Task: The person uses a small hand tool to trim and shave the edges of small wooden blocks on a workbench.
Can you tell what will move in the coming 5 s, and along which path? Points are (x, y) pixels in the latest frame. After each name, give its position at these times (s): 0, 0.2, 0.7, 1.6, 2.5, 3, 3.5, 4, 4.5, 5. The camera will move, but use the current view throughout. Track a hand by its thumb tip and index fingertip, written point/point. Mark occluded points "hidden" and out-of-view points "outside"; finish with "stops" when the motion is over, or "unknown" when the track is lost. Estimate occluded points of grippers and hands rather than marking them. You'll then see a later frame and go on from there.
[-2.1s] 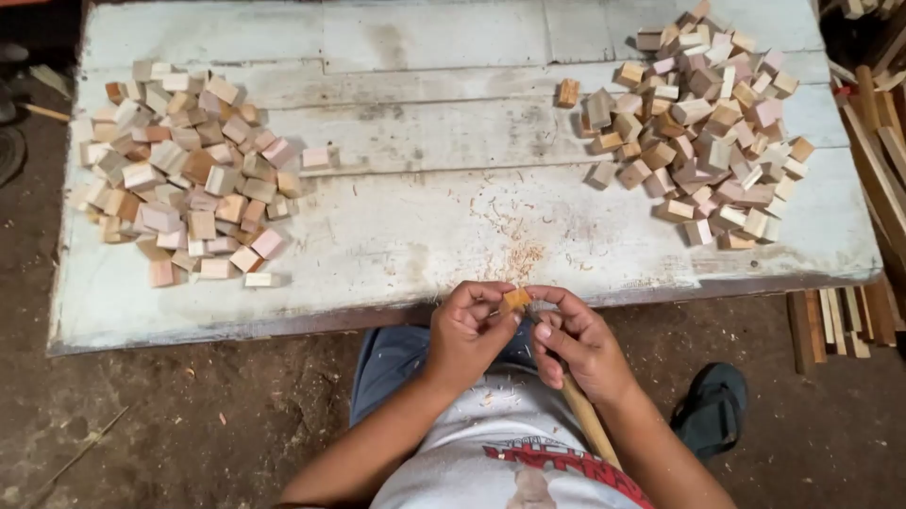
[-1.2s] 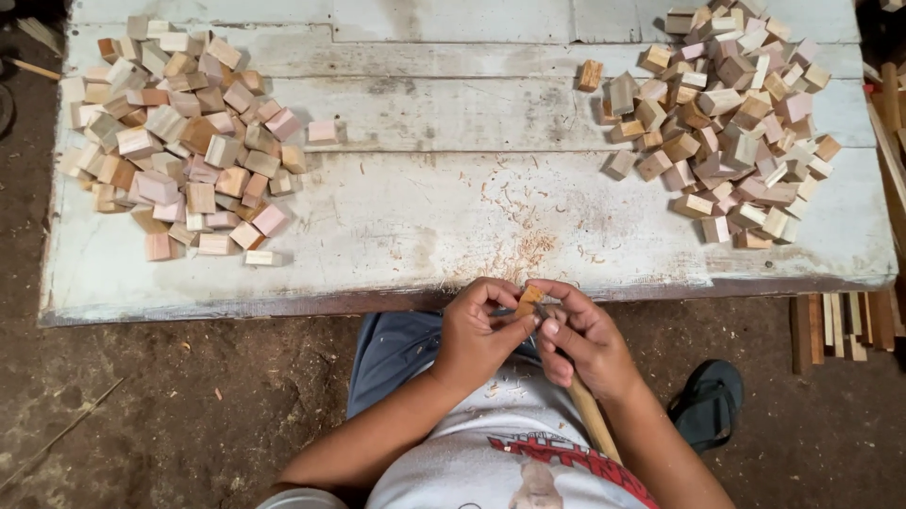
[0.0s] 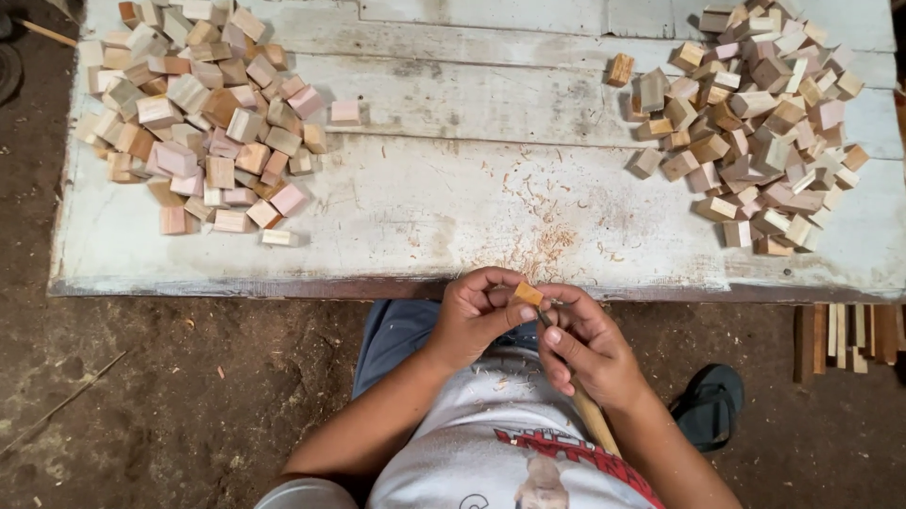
long wooden-handled carving knife: (586, 404) (590, 403) (591, 390) (586, 388) (582, 397) (583, 395) (605, 380) (581, 389) stops
small orange wooden block: (528, 293) (525, 296) (530, 297) (521, 291) (523, 293) (522, 294) (523, 338) (502, 286) (510, 285) (514, 286)
left hand: (536, 313)/(527, 282) (534, 312)/(523, 285) (541, 317)/(526, 284) (531, 310)/(522, 281) (530, 306)/(518, 283) (529, 308)/(521, 281) (521, 360)/(524, 318) (509, 301)/(501, 273) (509, 295)/(507, 268) (518, 299)/(515, 270)
right hand: (548, 332)/(538, 295) (557, 323)/(540, 294) (566, 309)/(554, 283) (557, 308)/(542, 281) (543, 322)/(527, 288) (547, 319)/(530, 288) (583, 290)/(570, 258) (551, 316)/(535, 278) (536, 316)/(522, 274) (539, 314)/(525, 279)

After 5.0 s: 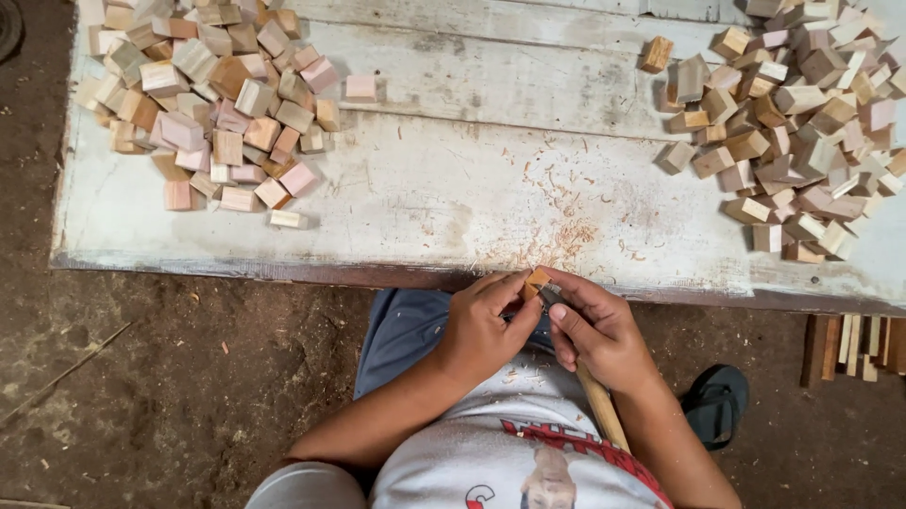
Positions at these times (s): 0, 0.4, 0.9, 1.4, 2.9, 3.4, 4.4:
long wooden-handled carving knife: (595, 393) (612, 395) (597, 400) (599, 394) (594, 414) (596, 407) (590, 403)
small orange wooden block: (535, 283) (536, 290) (537, 291) (536, 292) (533, 304) (532, 305) (526, 292)
left hand: (538, 296)/(536, 266) (540, 298)/(544, 275) (539, 309)/(537, 281) (537, 307)/(538, 279) (534, 332)/(520, 293) (538, 333)/(524, 297) (530, 308)/(530, 280)
right hand: (557, 312)/(544, 274) (589, 310)/(573, 266) (561, 324)/(546, 281) (565, 310)/(551, 286) (552, 343)/(536, 295) (556, 328)/(538, 294) (552, 324)/(537, 283)

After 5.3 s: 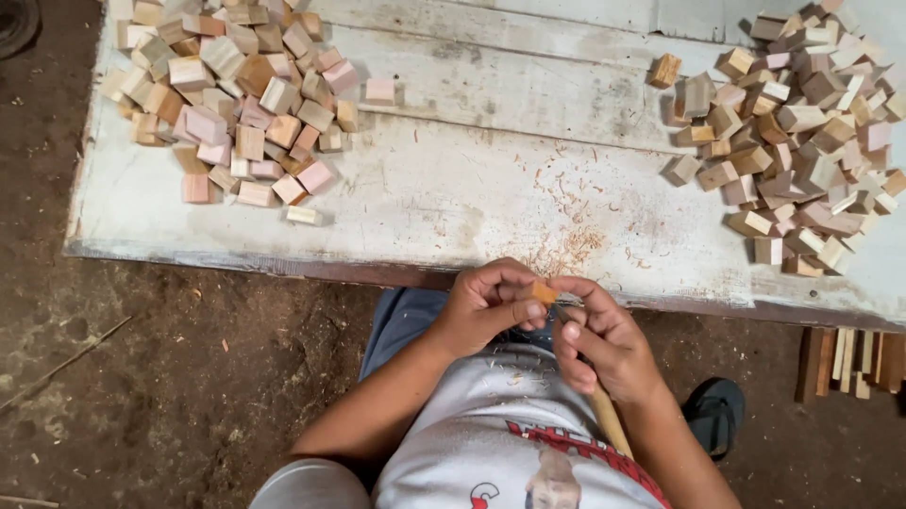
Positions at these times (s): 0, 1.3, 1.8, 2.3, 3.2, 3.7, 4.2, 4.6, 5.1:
long wooden-handled carving knife: (602, 404) (411, 191) (642, 327) (684, 380) (599, 373) (596, 382) stops
small orange-brown wooden block: (664, 69) (664, 69) (664, 69) (624, 129) (539, 256) (549, 264) (553, 272) (548, 272) (542, 272)
left hand: (540, 310)/(538, 285) (208, 88)/(166, 44) (553, 147)/(549, 101) (658, 84)/(661, 86) (539, 271)/(532, 243) (538, 276)/(541, 255) (551, 285)/(543, 264) (537, 286)/(539, 264) (540, 280)/(536, 267)
right hand: (567, 327)/(552, 286) (286, 70)/(278, 34) (633, 232)/(618, 199) (689, 298)/(673, 266) (563, 289)/(554, 255) (556, 296)/(552, 256) (578, 287)/(567, 258) (555, 304)/(552, 260) (560, 295)/(548, 263)

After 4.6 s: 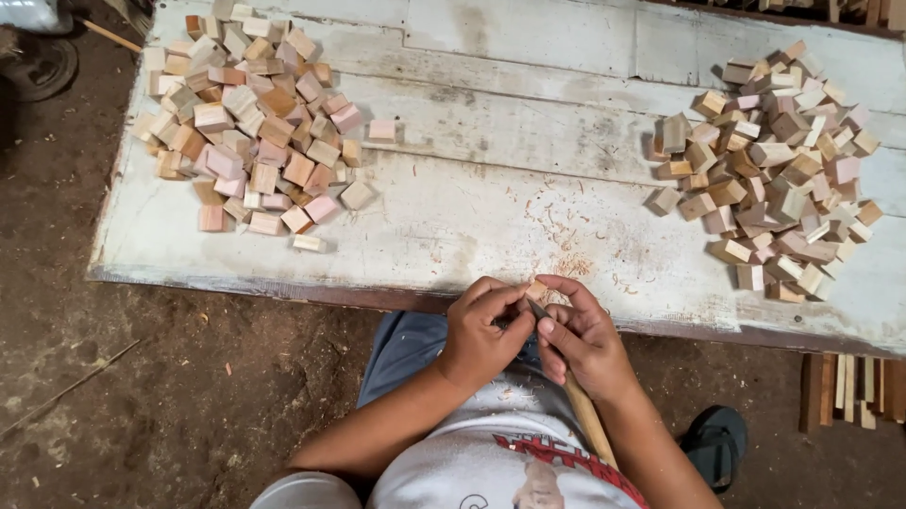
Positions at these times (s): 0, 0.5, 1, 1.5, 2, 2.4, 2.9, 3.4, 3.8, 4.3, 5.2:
long wooden-handled carving knife: (580, 402) (587, 398) (615, 394) (579, 412) (584, 409) (580, 409) (586, 409) (586, 407) (592, 403) (583, 409) (599, 397)
small orange-brown wooden block: (535, 291) (529, 291) (532, 313) (526, 305) (528, 307) (523, 304) (525, 300) (533, 300) (538, 311) (521, 304) (503, 300)
left hand: (525, 304)/(526, 283) (528, 299)/(524, 286) (533, 324)/(526, 310) (527, 318)/(519, 298) (533, 321)/(525, 298) (528, 321)/(520, 298) (535, 326)/(525, 287) (526, 317)/(526, 291) (537, 323)/(542, 292) (525, 315)/(523, 294) (509, 315)/(516, 289)
right hand: (543, 322)/(539, 280) (549, 314)/(537, 284) (592, 309)/(581, 277) (545, 338)/(530, 299) (560, 327)/(543, 297) (547, 330)/(534, 301) (554, 327)/(543, 293) (548, 330)/(533, 288) (565, 317)/(550, 291) (546, 330)/(528, 290) (583, 311)/(575, 270)

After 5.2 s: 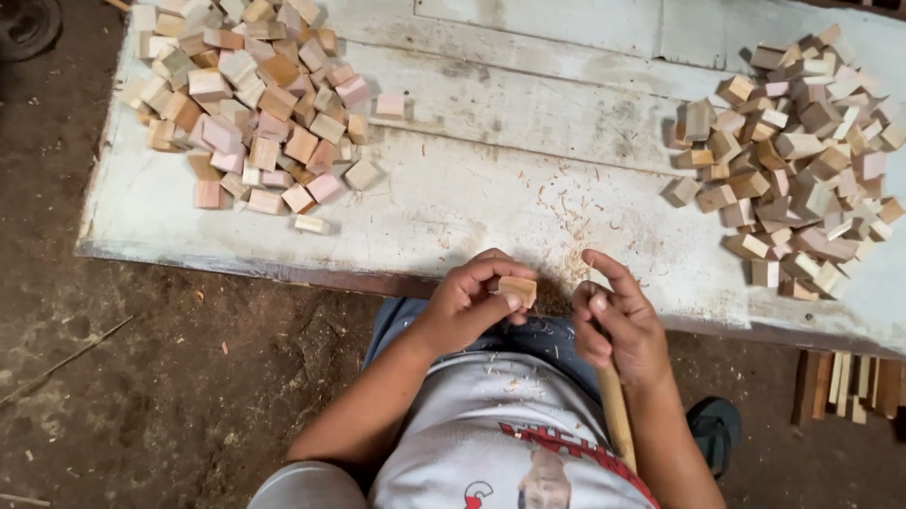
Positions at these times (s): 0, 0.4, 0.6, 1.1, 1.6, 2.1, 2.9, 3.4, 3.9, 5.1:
long wooden-handled carving knife: (612, 393) (583, 395) (582, 398) (600, 389) (584, 402) (590, 406) (593, 404) (595, 403) (606, 393) (593, 405)
small orange-brown wooden block: (517, 291) (521, 285) (522, 283) (532, 302) (532, 293) (536, 296) (539, 292) (544, 293) (546, 307) (535, 298)
left hand: (523, 306)/(531, 280) (523, 293)/(520, 268) (511, 288)/(520, 269) (535, 307)/(532, 292) (529, 308)/(524, 283) (531, 310)/(527, 285) (536, 310)/(532, 280) (544, 313)/(540, 282) (546, 320)/(552, 289) (540, 315)/(536, 293)
right hand: (598, 305)/(592, 262) (549, 320)/(537, 277) (540, 321)/(533, 274) (570, 296)/(557, 270) (552, 328)/(536, 283) (557, 328)/(543, 293) (554, 326)/(540, 277) (561, 326)/(548, 286) (582, 301)/(570, 275) (561, 328)/(544, 289)

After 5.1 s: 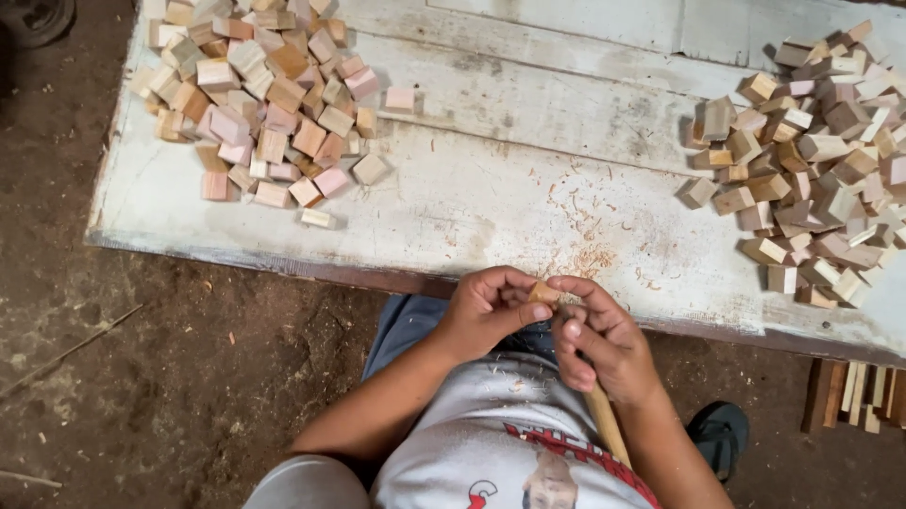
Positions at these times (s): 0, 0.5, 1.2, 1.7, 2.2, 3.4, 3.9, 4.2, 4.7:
long wooden-handled carving knife: (599, 404) (570, 354) (441, 218) (694, 386) (709, 424) (616, 418) (635, 410) (618, 421) (617, 414)
small orange-brown wooden block: (542, 294) (472, 250) hidden hidden hidden hidden hidden hidden hidden
small gray-beige wooden block: (697, 192) (697, 192) (697, 192) (697, 192) (705, 208) (570, 296) (575, 304) (570, 308) (567, 310)
left hand: (547, 312)/(543, 289) (476, 257)/(471, 233) (326, 132)/(246, 70) (555, 160)/(539, 113) (694, 224)/(695, 212) (568, 304)/(570, 275) (578, 312)/(586, 284) (565, 316)/(565, 292) (565, 318)/(567, 294)
right hand: (568, 325)/(552, 285) (528, 264)/(516, 228) (336, 83)/(328, 58) (704, 291)/(693, 260) (726, 330)/(715, 299) (588, 326)/(581, 287) (629, 315)/(617, 274) (589, 336)/(577, 292) (591, 326)/(578, 298)

